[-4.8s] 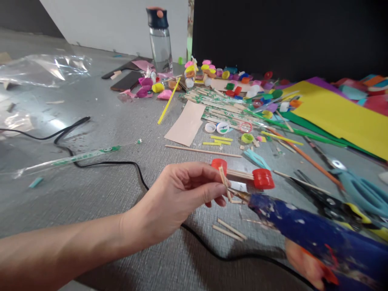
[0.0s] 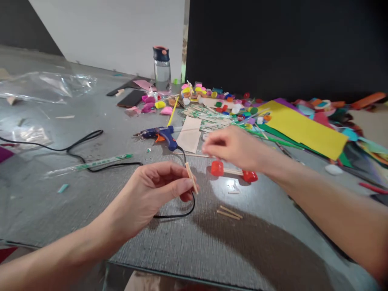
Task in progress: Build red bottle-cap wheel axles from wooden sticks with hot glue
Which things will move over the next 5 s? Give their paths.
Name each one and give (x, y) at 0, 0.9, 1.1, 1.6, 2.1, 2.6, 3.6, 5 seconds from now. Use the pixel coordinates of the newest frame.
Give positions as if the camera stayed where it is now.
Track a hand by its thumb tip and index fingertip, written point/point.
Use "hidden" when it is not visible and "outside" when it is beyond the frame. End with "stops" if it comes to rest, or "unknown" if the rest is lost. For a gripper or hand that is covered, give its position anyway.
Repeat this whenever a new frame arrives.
short wooden stick bundle: (192, 178) (226, 181) (230, 186) (230, 189) (230, 191) (230, 191) (230, 192) (227, 192)
short wooden stick: (231, 212) (240, 192) (237, 188) (233, 190) (233, 191) (232, 192) (232, 193) (229, 191)
left hand: (197, 180)/(196, 190) (230, 184)/(229, 191) (234, 188)/(235, 195) (235, 192)/(238, 196) (234, 194)/(236, 198) (234, 194)/(235, 199) (234, 195)/(234, 202) (228, 174)/(227, 178)
right hand: (205, 152)/(211, 160) (241, 193)/(244, 201) (238, 191)/(241, 200) (236, 195)/(240, 205) (235, 195)/(241, 208) (234, 194)/(240, 207) (233, 193)/(243, 207) (228, 203)/(240, 218)

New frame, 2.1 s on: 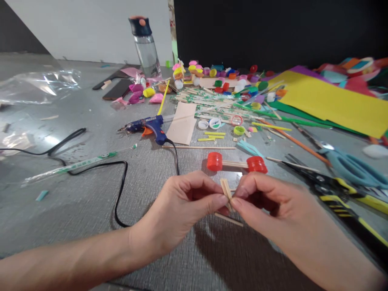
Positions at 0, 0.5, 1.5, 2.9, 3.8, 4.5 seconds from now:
short wooden stick bundle: (225, 195) (225, 196) (225, 197) (220, 198) (224, 189) (218, 191)
short wooden stick: (229, 194) (229, 195) (228, 196) (223, 196) (227, 188) (221, 189)
left hand: (230, 198)/(232, 206) (231, 199)/(231, 207) (230, 200)/(229, 211) (220, 174)/(218, 180) (228, 188)/(227, 185) (236, 195)/(226, 196)
right hand: (232, 200)/(239, 217) (230, 198)/(238, 216) (230, 197)/(242, 216) (223, 211)/(240, 230) (226, 205)/(241, 222) (221, 207)/(234, 225)

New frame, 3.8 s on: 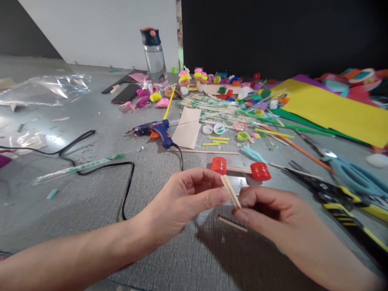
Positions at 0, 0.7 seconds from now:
left hand: (234, 192)/(234, 189) (242, 199)/(233, 200)

